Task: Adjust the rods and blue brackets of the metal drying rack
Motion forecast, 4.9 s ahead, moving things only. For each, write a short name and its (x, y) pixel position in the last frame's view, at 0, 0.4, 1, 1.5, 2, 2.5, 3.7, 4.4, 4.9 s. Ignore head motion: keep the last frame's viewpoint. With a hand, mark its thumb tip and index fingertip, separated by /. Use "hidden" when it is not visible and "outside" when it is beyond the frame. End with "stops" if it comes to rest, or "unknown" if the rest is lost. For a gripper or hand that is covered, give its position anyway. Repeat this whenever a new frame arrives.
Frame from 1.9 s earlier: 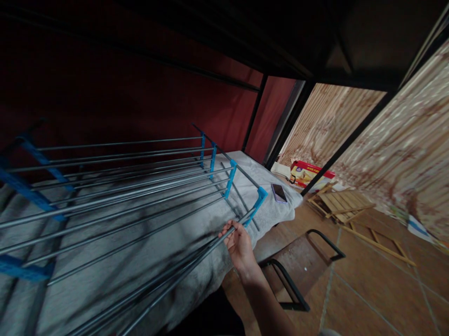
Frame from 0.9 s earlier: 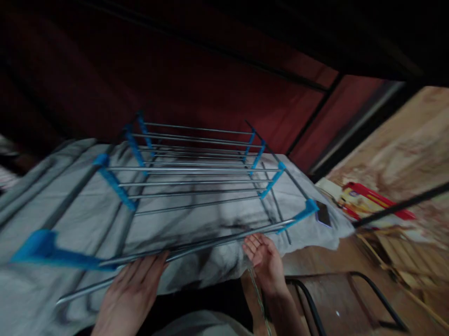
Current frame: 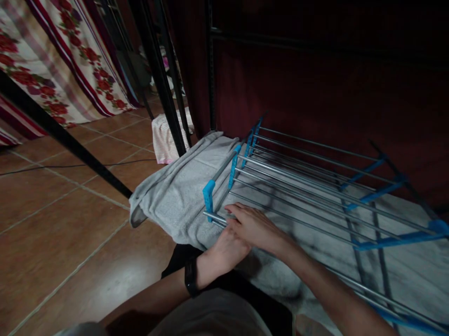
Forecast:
metal drying rack with blue brackets: (302, 196) (302, 195) (302, 187) (302, 194) (302, 194) (300, 194) (300, 193) (289, 187) (292, 186)
silver metal rod: (281, 249) (280, 250) (287, 243) (283, 245) (283, 244) (285, 240) (287, 242) (281, 237) (281, 237)
left hand: (244, 239)/(248, 240) (246, 237)/(253, 237) (203, 208)/(202, 200) (211, 210)/(214, 205) (213, 209)/(215, 204) (213, 209)/(216, 202) (214, 211)/(215, 203) (240, 261)/(259, 262) (297, 265)/(319, 274)
right hand: (229, 220)/(222, 216) (214, 218)/(212, 212) (212, 215)/(210, 214) (214, 215)/(209, 213) (215, 213)/(209, 210) (215, 211)/(211, 208) (213, 210)/(211, 213) (306, 292)/(297, 283) (391, 327)/(397, 316)

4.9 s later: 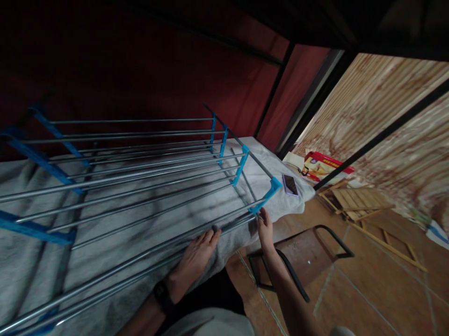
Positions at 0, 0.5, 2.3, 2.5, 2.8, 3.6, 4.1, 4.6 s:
metal drying rack with blue brackets: (161, 182) (162, 176) (163, 191) (165, 187) (158, 191) (158, 191) (160, 190) (163, 191)
left hand: (202, 246)/(220, 232) (201, 243)/(220, 225) (194, 255)/(199, 243) (189, 259)/(201, 239) (189, 261)/(199, 241) outside/(21, 323) outside/(29, 328) outside/(25, 330)
right hand: (260, 219)/(260, 209) (254, 210)/(254, 207) (203, 273)/(187, 271) (152, 301)/(117, 306) (89, 315)/(69, 321) (70, 320)/(69, 311) stops

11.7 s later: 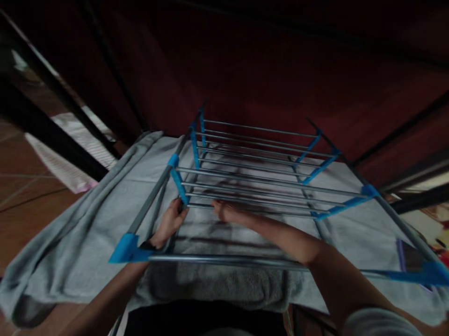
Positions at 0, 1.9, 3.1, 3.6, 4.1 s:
metal drying rack with blue brackets: (253, 187) (253, 179) (244, 177) (245, 177) (248, 182)
left hand: (187, 210)/(186, 204) (191, 205)/(190, 201) (191, 201)/(184, 200) stops
right hand: (217, 213)/(213, 213) (205, 209)/(201, 210) (222, 211)/(222, 206) stops

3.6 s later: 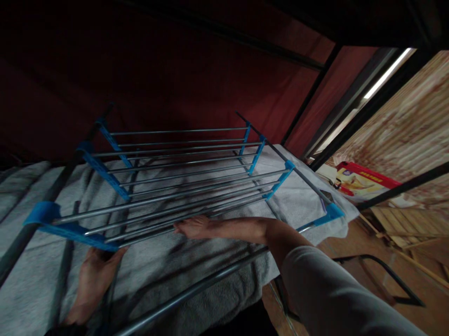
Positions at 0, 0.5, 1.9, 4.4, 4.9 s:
metal drying rack with blue brackets: (193, 187) (198, 191) (205, 192) (204, 181) (203, 184)
left hand: (127, 246)/(117, 247) (123, 245)/(117, 246) (118, 250)/(119, 241) (248, 209)/(253, 207) unknown
right hand: (175, 236)/(176, 232) (174, 235)/(175, 232) (176, 236)/(175, 235) (269, 208)/(265, 202) (269, 209)/(264, 198)

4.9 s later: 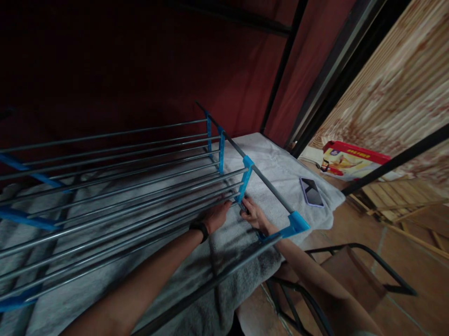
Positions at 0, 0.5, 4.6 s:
metal drying rack with blue brackets: (158, 198) (157, 199) (145, 208)
right hand: (244, 212)/(238, 201) (244, 213)/(238, 202) (77, 294)/(53, 297)

